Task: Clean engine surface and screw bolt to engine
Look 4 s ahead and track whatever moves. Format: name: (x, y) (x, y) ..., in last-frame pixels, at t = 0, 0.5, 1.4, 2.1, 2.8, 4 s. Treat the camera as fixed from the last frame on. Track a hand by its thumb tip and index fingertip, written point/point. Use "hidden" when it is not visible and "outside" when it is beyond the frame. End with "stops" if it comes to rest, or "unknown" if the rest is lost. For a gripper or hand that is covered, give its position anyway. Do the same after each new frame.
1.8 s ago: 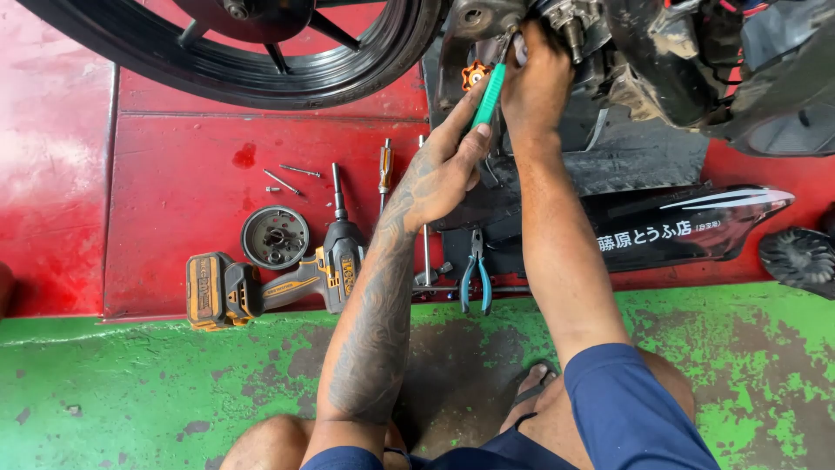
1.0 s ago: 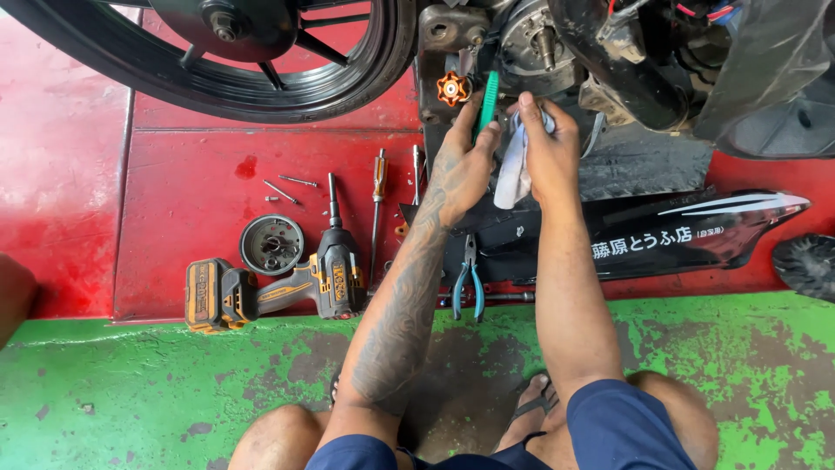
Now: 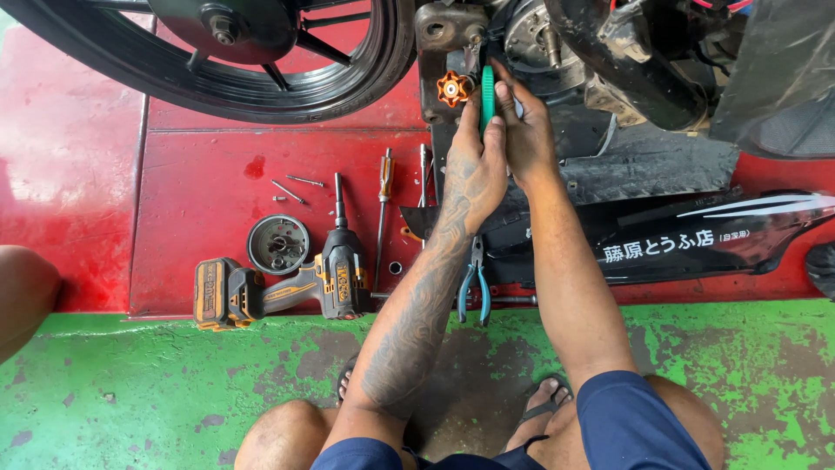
left hand: (494, 116)/(490, 81) (491, 121)/(479, 87) (488, 123)/(481, 88) (500, 147)/(475, 95) stops
right hand: (500, 84)/(487, 63) (496, 90)/(483, 72) (494, 93)/(485, 72) (498, 92)/(482, 75) (483, 94)/(474, 81) (488, 91)/(480, 83)

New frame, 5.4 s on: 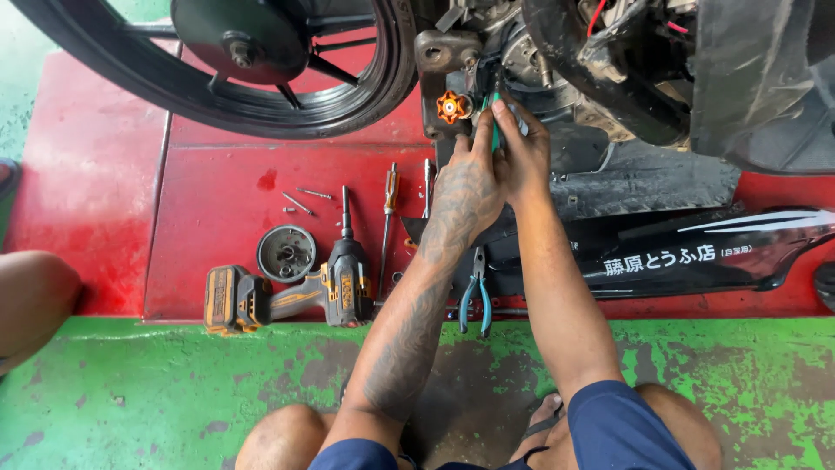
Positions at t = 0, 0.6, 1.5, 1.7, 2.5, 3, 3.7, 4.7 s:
green-handled scraper knife: (494, 112) (483, 112) (468, 143) (435, 146) (393, 117) (386, 108) (389, 105) (385, 99)
white cloth: (521, 125) (509, 120) (517, 117) (600, 114) (636, 59) (550, 123) (526, 69) (510, 75)
left hand: (498, 156)/(488, 109) (488, 135)/(483, 102) (465, 169)/(472, 132) (421, 174)/(437, 125) (389, 145)/(401, 98) (381, 136)/(393, 90) stops
right hand: (488, 106)/(487, 93) (500, 130)/(494, 97) (515, 94)/(510, 70) (526, 87)/(517, 64) (542, 44)/(552, 61) (524, 103)/(552, 110) (512, 57)/(514, 52) (501, 67)/(504, 62)

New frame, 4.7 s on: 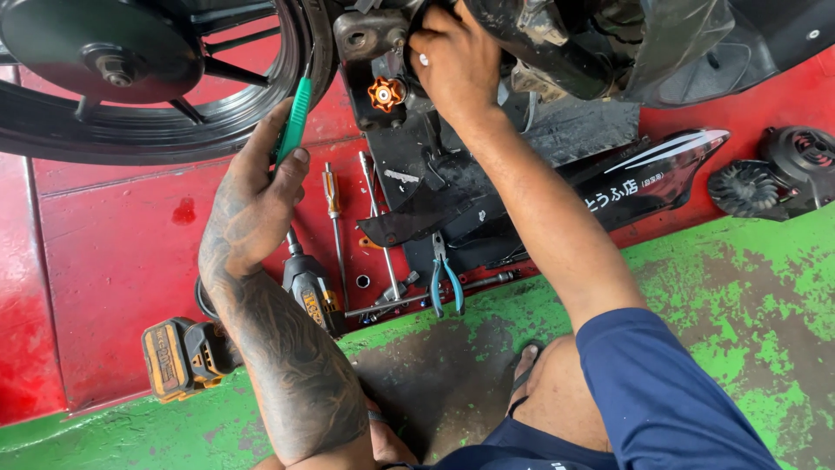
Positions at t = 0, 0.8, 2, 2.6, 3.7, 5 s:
green-handled scraper knife: (296, 115) (298, 114) (301, 117) (293, 121) (273, 115) (265, 115)
white cloth: (424, 60) (414, 61) (413, 64) (431, 112) (435, 56) (484, 79)
left hand: (297, 154)/(297, 102) (300, 150)/(296, 95) (302, 156)/(295, 102) (293, 162)/(283, 111) (279, 159)/(271, 102) (277, 155)/(254, 96)
right hand: (412, 53)/(415, 46) (408, 53)/(408, 37) (403, 54)/(403, 49) (436, 106)/(460, 74) (430, 111)/(414, 71) (478, 106)/(459, 87)

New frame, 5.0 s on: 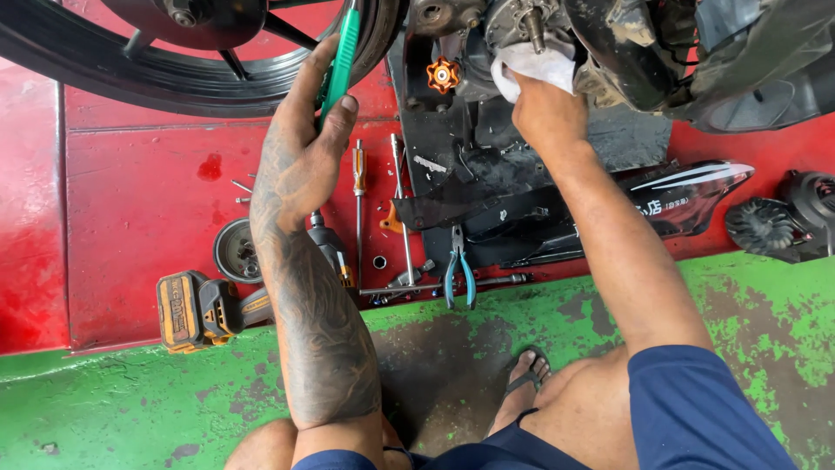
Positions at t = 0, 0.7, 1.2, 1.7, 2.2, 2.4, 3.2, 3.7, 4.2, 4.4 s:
green-handled scraper knife: (343, 56) (311, 70) (324, 80) (312, 79) (321, 78) (324, 62) (323, 52) (340, 53) (350, 43) (350, 41)
white cloth: (535, 68) (543, 72) (559, 82) (543, 64) (589, 38) (571, 44) outside (533, 22) (501, 17) (484, 36)
left hand: (348, 97)/(334, 36) (319, 102)/(300, 44) (335, 86)/(337, 47) (322, 93)/(304, 33) (333, 94)/(321, 36) (335, 92)/(314, 29) (330, 93)/(314, 36) (345, 91)/(332, 37) (354, 88)/(353, 28) (351, 87)/(347, 29)
right hand: (524, 94)/(508, 73) (530, 103)/(545, 115) (531, 93)/(540, 83) (536, 75)/(533, 59) (557, 56)/(582, 19) (582, 46)/(609, 14) (534, 12)/outside (473, 72)/(480, 50) (462, 60)/(457, 34) (467, 73)/(459, 61)

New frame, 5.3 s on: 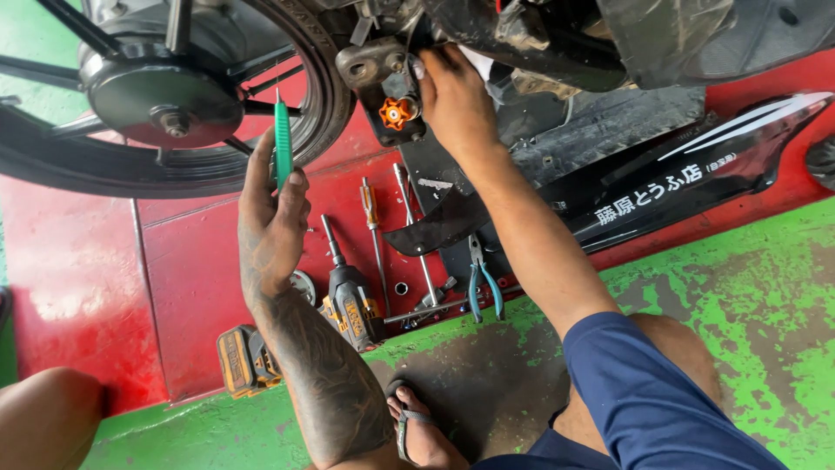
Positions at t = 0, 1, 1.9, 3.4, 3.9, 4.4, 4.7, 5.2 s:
green-handled scraper knife: (283, 141) (288, 139) (273, 135) (251, 129) (242, 128) (236, 140) stops
white cloth: (475, 61) hidden hidden (460, 40) (466, 41) (463, 46) (425, 122) (408, 115)
left hand: (293, 177)/(278, 130) (297, 175)/(282, 128) (286, 169)/(271, 126) (263, 162)/(244, 113) (256, 167)/(233, 114) (253, 173)/(230, 116) (251, 174)/(233, 119) (253, 177)/(230, 123)
right hand: (426, 76)/(420, 51) (423, 65)/(405, 51) (401, 78)/(390, 47) (413, 66)/(407, 48) (410, 62)/(406, 48) (402, 63)/(396, 41) (413, 67)/(414, 58) (408, 59)/(402, 20)

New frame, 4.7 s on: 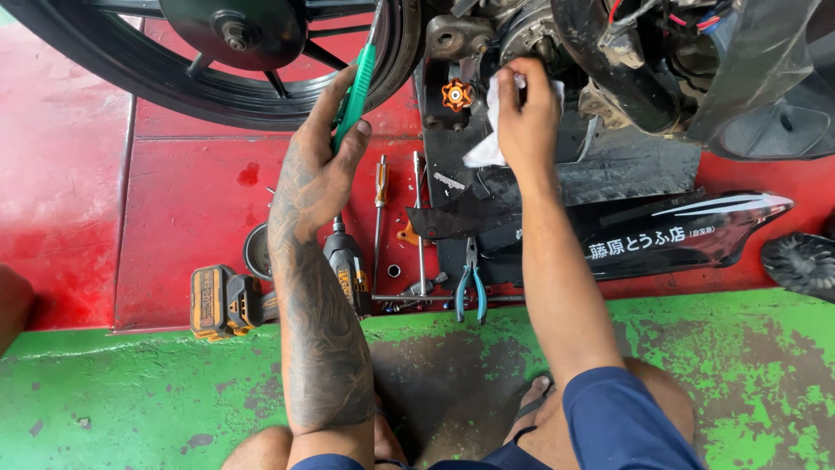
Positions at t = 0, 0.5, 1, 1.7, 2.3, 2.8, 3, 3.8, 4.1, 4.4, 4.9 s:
green-handled scraper knife: (359, 86) (359, 89) (357, 89) (367, 90) (458, 140) (478, 106) (464, 105) (467, 100) (462, 95) (454, 90) (454, 97)
white cloth: (496, 128) (473, 119) (471, 121) (473, 136) (477, 136) (497, 182) (493, 177) (496, 154) (490, 162) (486, 162) (479, 168)
left hand: (361, 123)/(361, 67) (359, 126)/(351, 70) (359, 124)/(355, 69) (369, 124)/(366, 73) (447, 177)/(450, 125) (488, 131)/(469, 91) (477, 138)/(452, 96) (473, 128)/(454, 87) (465, 122)/(450, 79) (465, 118)/(443, 78) (458, 123)/(440, 81)
right hand: (504, 76)/(505, 68) (490, 68)/(499, 31) (483, 97)/(511, 80) (491, 78)/(487, 72) (507, 109)/(500, 93) (485, 83)/(474, 87) (466, 90)/(467, 103) (480, 89)/(475, 96) (469, 87)/(458, 86) (467, 80)/(461, 89) (463, 81)/(447, 88)

